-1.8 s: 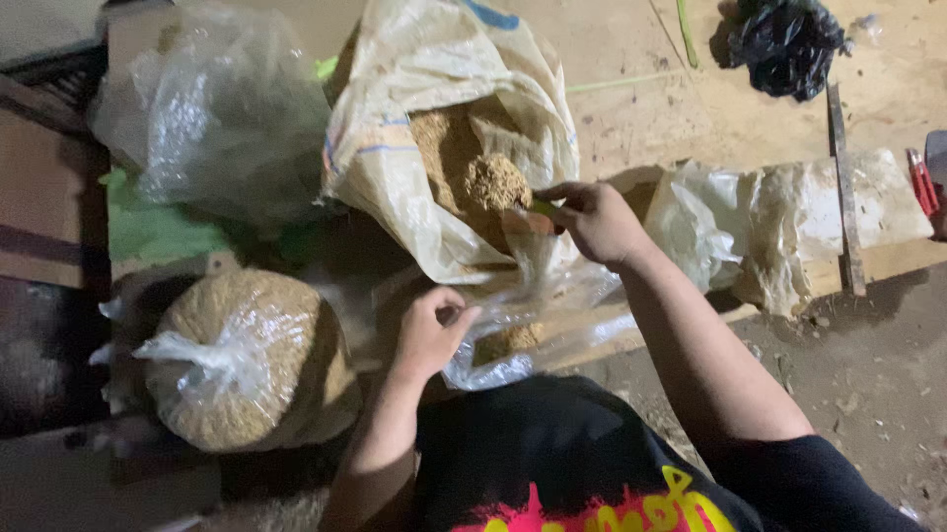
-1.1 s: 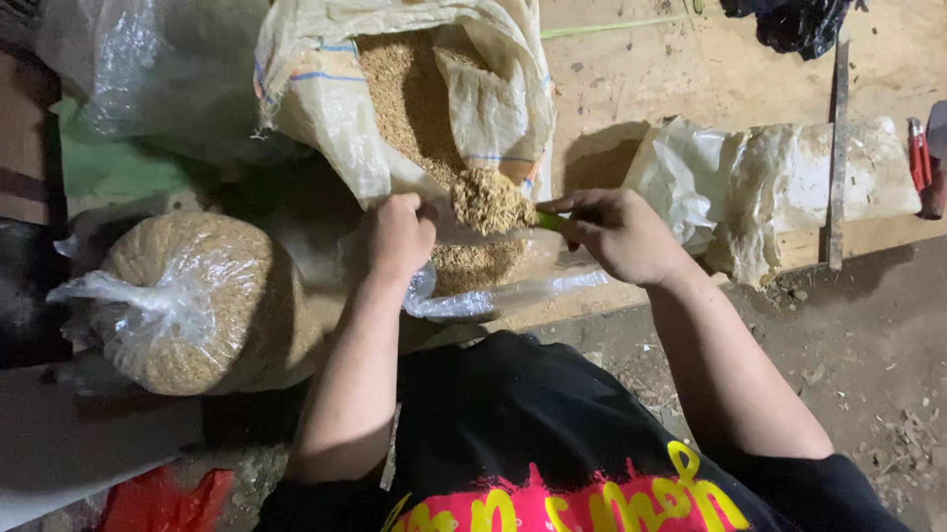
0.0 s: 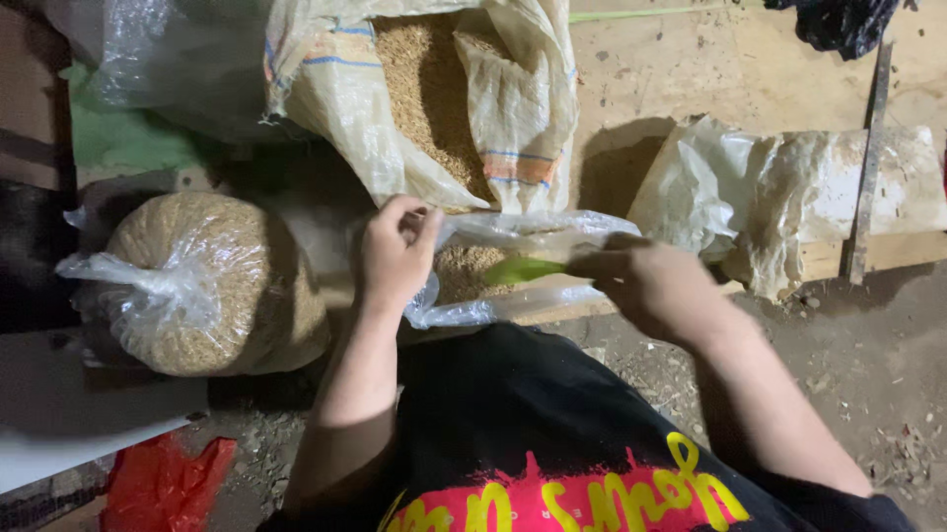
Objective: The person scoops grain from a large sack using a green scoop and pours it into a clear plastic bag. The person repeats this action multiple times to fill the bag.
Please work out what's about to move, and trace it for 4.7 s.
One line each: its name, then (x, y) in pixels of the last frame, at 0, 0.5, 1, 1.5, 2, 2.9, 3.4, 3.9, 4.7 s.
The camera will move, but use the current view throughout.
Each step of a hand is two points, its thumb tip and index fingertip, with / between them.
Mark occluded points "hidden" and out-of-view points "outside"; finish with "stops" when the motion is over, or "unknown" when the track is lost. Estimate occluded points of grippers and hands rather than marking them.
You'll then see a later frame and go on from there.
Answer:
green plastic scoop: (530, 269) (490, 179) (459, 175) (442, 154) (410, 126) (417, 115) (502, 165) (554, 258) (550, 280)
open clear plastic bag: (503, 269) (471, 277) (471, 277) (471, 277) (471, 277) (471, 277) (484, 271) (489, 273) (494, 271)
large woven grain sack: (426, 86) (426, 86) (422, 55) (428, 57) (426, 51) (421, 66) (415, 100) stops
left hand: (438, 215)/(428, 213) (415, 202)/(332, 180) (405, 235)/(377, 173) (405, 236)/(382, 181) (404, 220)/(372, 161) (410, 225)/(364, 184) (412, 246)/(401, 259) (409, 229)/(407, 237) (412, 228)/(409, 233)
right hand: (591, 273)/(565, 264) (532, 185)/(520, 189) (493, 182)/(486, 184) (473, 166)/(468, 162) (434, 146)/(430, 138) (454, 141)/(443, 132) (558, 180)/(539, 171) (603, 270)/(585, 256) (593, 282)/(580, 279)

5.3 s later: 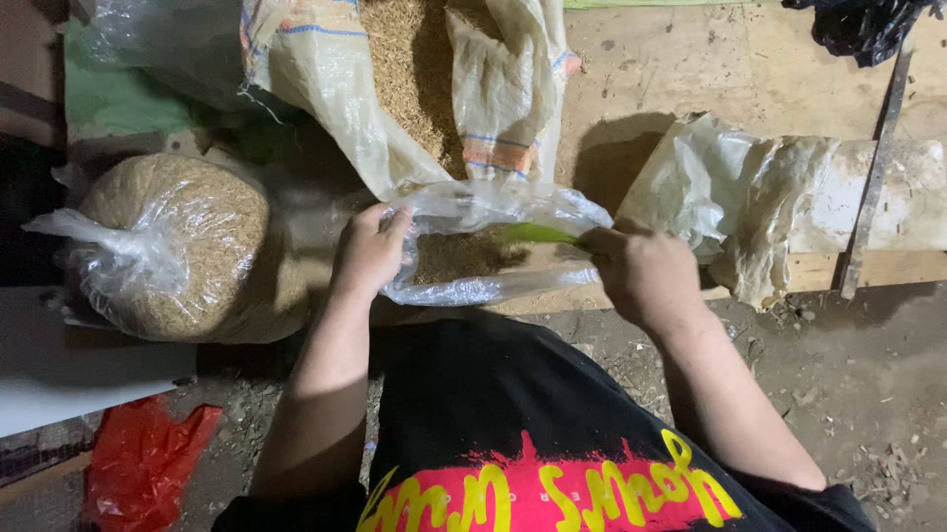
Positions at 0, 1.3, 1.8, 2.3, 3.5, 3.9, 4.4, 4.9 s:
green plastic scoop: (539, 233) (427, 64) (425, 117) (415, 124) (519, 229) (518, 267) (518, 276) (530, 196)
open clear plastic bag: (485, 248) (444, 247) (444, 247) (444, 247) (475, 247) (483, 248) (486, 260) (480, 266)
large woven grain sack: (414, 77) (423, 28) (430, 28) (406, 24) (411, 62) stops
left hand: (406, 211)/(404, 209) (408, 181)/(377, 144) (405, 175)/(403, 155) (398, 172)/(391, 140) (401, 205)/(406, 217) (397, 205)/(399, 216) (406, 217)/(400, 228) (390, 200)/(355, 191)
right hand: (588, 252)/(581, 244) (455, 107)/(458, 85) (443, 141)/(447, 131) (422, 134)/(422, 128) (571, 234)/(548, 226) (560, 264)/(549, 263) (564, 272)/(554, 273) (582, 200)/(583, 192)

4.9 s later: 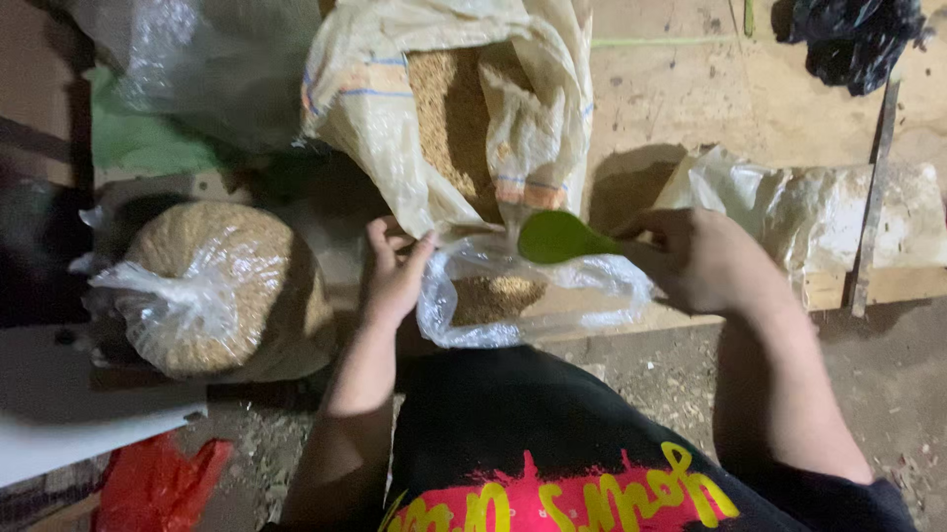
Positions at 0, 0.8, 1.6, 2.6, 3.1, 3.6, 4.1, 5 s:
green plastic scoop: (568, 239) (479, 115) (452, 160) (505, 139) (544, 240) (532, 289) (533, 277) (489, 207)
open clear plastic bag: (515, 296) (515, 296) (515, 296) (509, 291) (514, 288) (506, 287) (505, 288) (495, 296)
large woven grain sack: (456, 103) (447, 72) (466, 80) (457, 115) (457, 115) (457, 115) (457, 115) (460, 80)
left hand: (426, 239)/(388, 228) (425, 231)/(378, 180) (434, 233)/(405, 182) (446, 279)/(430, 265) (424, 246)/(431, 257) (433, 247)/(435, 259) (443, 274)/(423, 258) (438, 235)/(414, 210)
right hand: (620, 245)/(617, 234) (504, 150)/(507, 129) (467, 184)/(470, 172) (535, 163)/(531, 164) (603, 250)/(583, 245) (568, 295)/(563, 281) (592, 291)/(573, 277) (514, 213)/(509, 213)

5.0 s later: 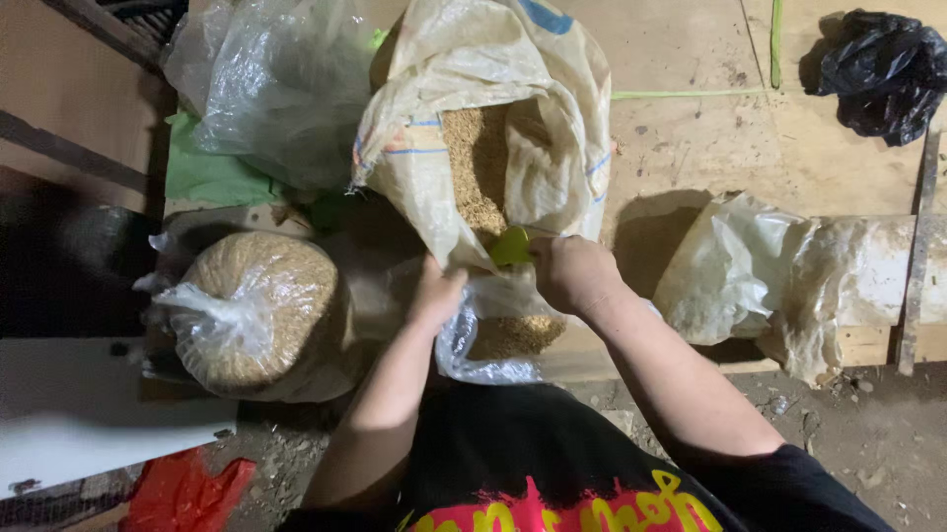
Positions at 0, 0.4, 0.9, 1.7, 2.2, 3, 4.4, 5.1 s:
green plastic scoop: (512, 248) (487, 216) (487, 188) (582, 280) (591, 344) (555, 323) (497, 187) (503, 211)
open clear plastic bag: (515, 334) (515, 334) (508, 328) (540, 335) (555, 334) (541, 330) (532, 351) (532, 351)
large woven grain sack: (488, 133) (488, 137) (490, 169) (490, 169) (490, 169) (490, 169) (505, 141) (488, 123)
left hand: (463, 273)/(442, 249) (472, 281)/(466, 260) (469, 298)/(461, 284) (489, 296)/(472, 283) (495, 303)/(469, 284) (463, 340)/(439, 321) (465, 258)/(443, 227) (462, 263)/(454, 247)
right hand: (535, 254)/(531, 254) (495, 223)/(498, 213) (510, 210)/(507, 196) (631, 305)/(611, 288) (627, 361)/(609, 345) (615, 346)/(594, 330) (520, 220)/(522, 204) (529, 231)/(525, 219)

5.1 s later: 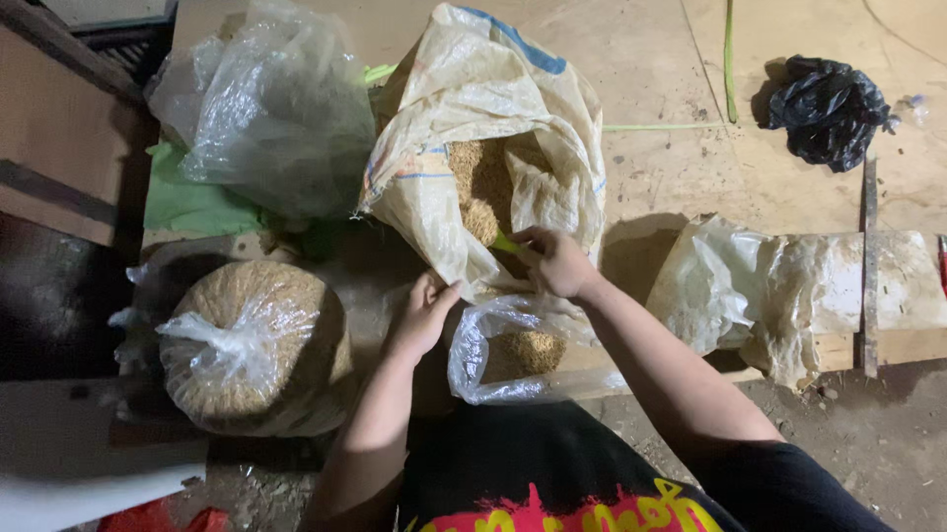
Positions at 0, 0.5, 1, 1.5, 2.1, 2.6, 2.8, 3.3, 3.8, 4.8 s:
green plastic scoop: (496, 235) (528, 224) (556, 314) (560, 333) (574, 278) (506, 258) (491, 235) (490, 228) (515, 211) (564, 320)
large woven grain sack: (485, 155) (492, 198) (492, 198) (492, 198) (492, 198) (492, 198) (478, 153) (484, 148) (491, 186) (491, 186)
left hand: (458, 285)/(448, 270) (463, 317)/(460, 319) (453, 305)/(450, 311) (454, 320)/(443, 307) (431, 328)/(418, 312) (445, 279)/(409, 254) (457, 264)/(425, 232) (465, 273)/(434, 235) (456, 288)/(432, 255) (452, 321)/(436, 305)
right hand: (521, 254)/(516, 243) (568, 246)/(554, 231) (603, 335)/(585, 319) (596, 355)/(580, 331) (622, 307)/(610, 286) (531, 269)/(526, 261) (504, 248)/(506, 241) (503, 243)/(503, 231) (549, 235)/(541, 223) (617, 340)/(606, 327)

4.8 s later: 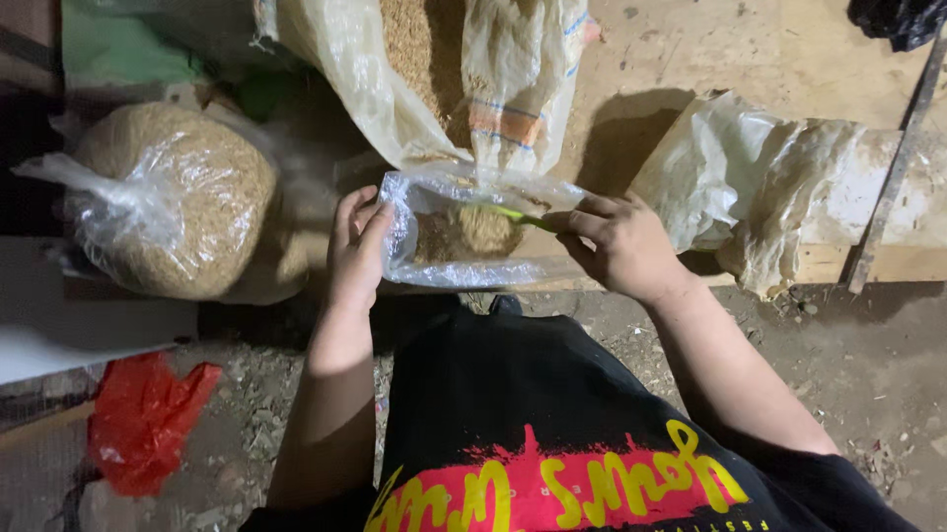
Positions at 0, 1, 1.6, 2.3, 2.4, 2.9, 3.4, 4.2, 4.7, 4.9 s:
green plastic scoop: (503, 211) (492, 33) (433, 44) (456, 104) (458, 87) (512, 60) (530, 189) (573, 149) (487, 118) (463, 91)
open clear plastic bag: (476, 229) (475, 243) (475, 243) (475, 243) (475, 243) (488, 235) (490, 236) stops
large woven grain sack: (432, 66) (432, 66) outside outside outside (440, 9) stops
left hand: (386, 208)/(372, 188) (378, 178)/(356, 149) (385, 110)/(386, 93) (384, 105)/(373, 82) (378, 108)/(353, 70) (413, 195)/(405, 193) (408, 184)/(405, 192) (409, 257)/(406, 255) (412, 180)/(371, 147) (415, 132)/(355, 97)
right hand: (562, 238)/(551, 222) (524, 66)/(531, 82) (464, 68)/(460, 56) (495, 117)/(464, 115) (491, 101)/(479, 96) (570, 80)/(549, 75) (588, 208)/(564, 192) (617, 207)/(609, 181) (533, 148)/(516, 135) (511, 144)/(492, 97)

